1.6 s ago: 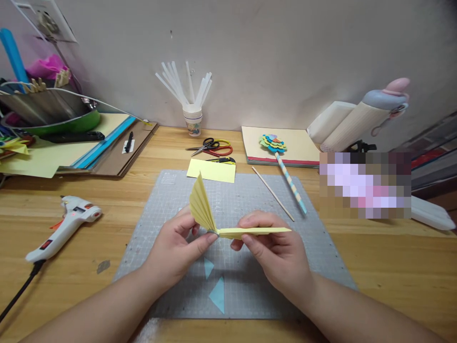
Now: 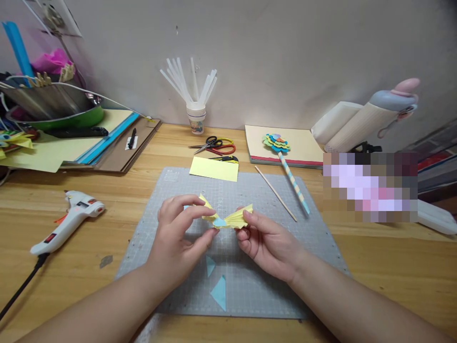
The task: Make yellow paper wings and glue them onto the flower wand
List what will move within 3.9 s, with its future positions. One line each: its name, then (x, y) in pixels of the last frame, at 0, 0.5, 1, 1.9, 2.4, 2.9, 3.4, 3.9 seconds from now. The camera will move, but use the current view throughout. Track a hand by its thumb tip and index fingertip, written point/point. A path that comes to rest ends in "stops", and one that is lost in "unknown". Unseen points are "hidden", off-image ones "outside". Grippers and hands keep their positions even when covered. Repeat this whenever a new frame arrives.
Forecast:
yellow pleated paper wings: (227, 218) (230, 218) (214, 218) (220, 246) (219, 241) (208, 212) (221, 201) (213, 207)
left hand: (210, 225)/(214, 217) (205, 223)/(209, 220) (207, 215)/(200, 219) (226, 237)/(213, 241) (219, 230)/(211, 234) (201, 207)/(198, 209) (195, 202)/(204, 198) (209, 211)/(206, 210)
right hand: (242, 213)/(239, 214) (249, 222)/(242, 209) (241, 220)/(243, 214) (249, 226)/(246, 236) (280, 185)/(280, 191) (231, 230)/(225, 221) (234, 224)/(236, 230) (234, 229)/(237, 234)

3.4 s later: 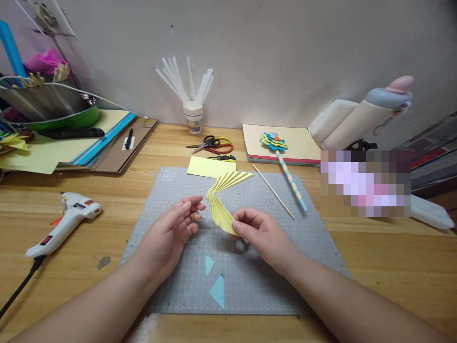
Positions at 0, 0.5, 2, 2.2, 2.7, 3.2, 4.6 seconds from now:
yellow pleated paper wings: (218, 200) (210, 206) (228, 184) (233, 184) (233, 183) (225, 192) (230, 188)
larger blue paper triangle scrap: (218, 292) (218, 292) (218, 292) (224, 307) (161, 204) hidden hidden
smaller blue paper triangle scrap: (208, 264) (208, 264) (208, 264) (208, 264) (208, 264) (208, 264) (146, 197)
left hand: (192, 202)/(201, 198) (206, 210)/(204, 209) (219, 253)/(216, 239) (229, 283)/(227, 283) (158, 199)/(155, 200) (187, 205)/(182, 202) (156, 198)/(150, 196)
right hand: (231, 223)/(234, 229) (232, 228)/(235, 233) (250, 197)/(250, 199) (253, 193)/(252, 195) (254, 194)/(252, 196) (246, 204)/(244, 202) (251, 197)/(249, 197)

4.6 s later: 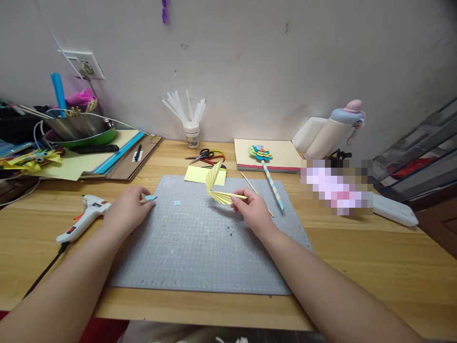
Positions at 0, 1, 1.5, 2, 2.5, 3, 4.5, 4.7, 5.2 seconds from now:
yellow pleated paper wings: (216, 189) (217, 188) (215, 191) (195, 205) (202, 195) (200, 197) (209, 230) (211, 229) (208, 210)
left hand: (158, 198)/(153, 197) (149, 244)/(143, 245) unknown
right hand: (231, 195)/(232, 197) (233, 194)/(233, 196) (230, 198)/(232, 199) (218, 211)/(218, 211) (222, 201)/(222, 203) (220, 206)/(220, 207) (224, 204)/(223, 206) (225, 204)/(222, 205) (228, 199)/(218, 202)

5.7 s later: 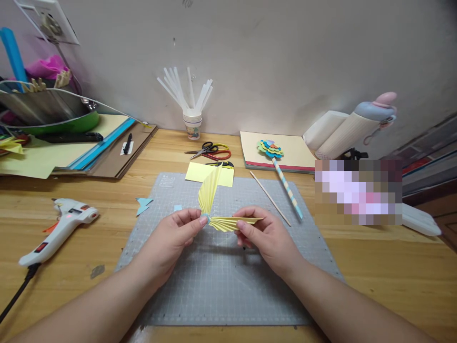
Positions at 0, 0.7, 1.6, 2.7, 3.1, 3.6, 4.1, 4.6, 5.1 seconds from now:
left hand: (210, 218)/(206, 218) (212, 221)/(211, 222) (211, 216)/(206, 218) (210, 222)/(207, 226) (208, 217)/(201, 204) (201, 222)/(207, 219) (205, 214)/(201, 215) (210, 218)/(211, 223) (213, 222)/(210, 225)
right hand: (236, 222)/(234, 220) (239, 230)/(236, 226) (241, 219)/(238, 218) (238, 231)/(235, 227) (243, 220)/(240, 217) (243, 222)/(239, 219) (233, 232)/(229, 227) (242, 214)/(236, 214) (240, 217)/(236, 218)

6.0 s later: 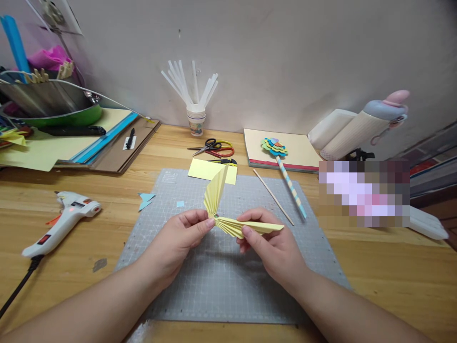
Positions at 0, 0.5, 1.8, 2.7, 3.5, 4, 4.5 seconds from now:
yellow pleated paper wings: (220, 215) (220, 219) (207, 202) (212, 206) (223, 219) (214, 227) (214, 227)
paper flower wand: (283, 172) (283, 172) (283, 172) (278, 151) (270, 164) (258, 169) (254, 157)
left hand: (218, 219)/(218, 220) (218, 220)/(220, 221) (207, 209)/(204, 217) (198, 214)/(198, 219) (208, 219)/(216, 222) (100, 215)/(74, 197) unknown
right hand: (242, 227)/(238, 224) (240, 238)/(235, 231) (292, 178)/(293, 178) (278, 186)/(278, 185) (270, 192)/(268, 190) (259, 198)/(259, 195) (262, 190)/(262, 190)

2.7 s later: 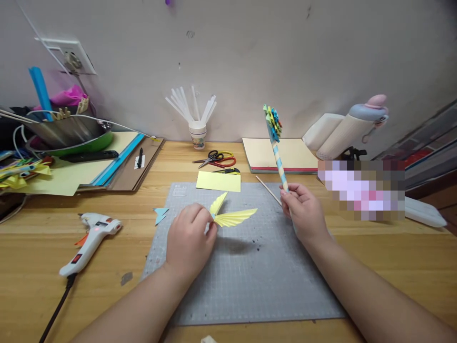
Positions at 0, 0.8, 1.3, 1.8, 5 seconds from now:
yellow pleated paper wings: (224, 214) (234, 225) (227, 234) stops
paper flower wand: (278, 160) (272, 172) (262, 177) (258, 168) (283, 180)
left hand: (212, 222)/(213, 227) (221, 227)/(229, 228) (127, 231)/(103, 216) unknown
right hand: (281, 191)/(281, 189) (275, 197)/(273, 195) (266, 203)/(266, 201) (268, 196)/(268, 196) unknown

